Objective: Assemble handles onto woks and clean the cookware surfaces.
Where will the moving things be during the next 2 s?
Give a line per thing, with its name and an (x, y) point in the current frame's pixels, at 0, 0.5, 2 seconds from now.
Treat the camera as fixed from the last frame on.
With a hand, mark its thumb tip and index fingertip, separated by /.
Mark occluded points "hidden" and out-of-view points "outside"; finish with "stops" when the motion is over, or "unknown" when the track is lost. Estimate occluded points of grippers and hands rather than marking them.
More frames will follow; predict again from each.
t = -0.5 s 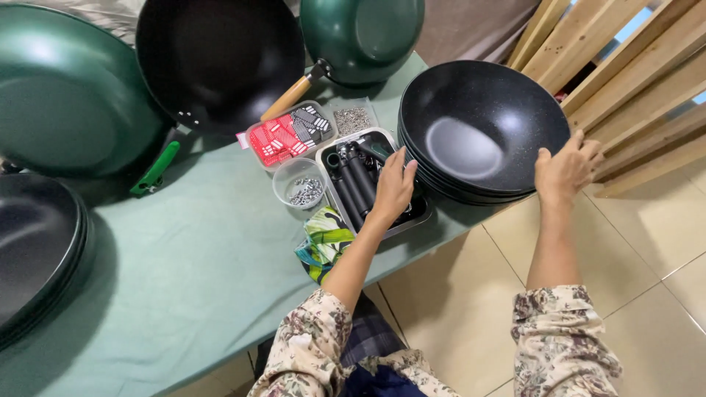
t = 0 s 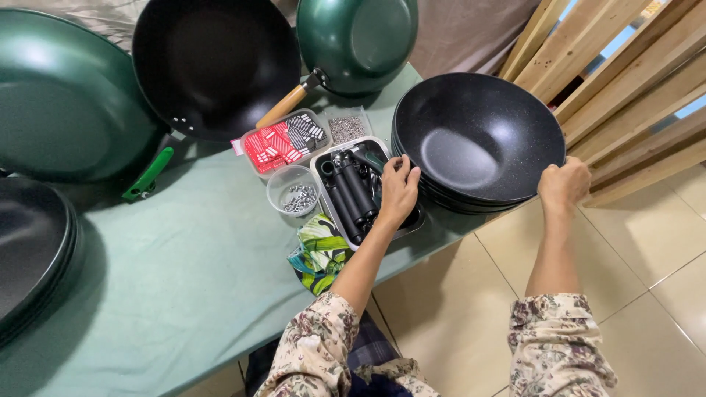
black speckled wok without handle: (479, 137) (490, 114) (259, 195)
left hand: (415, 169)/(409, 156) (401, 152)/(397, 139) (254, 300)/(255, 290)
right hand: (561, 175)/(557, 178) (578, 154)/(574, 144) (280, 168)/(269, 152)

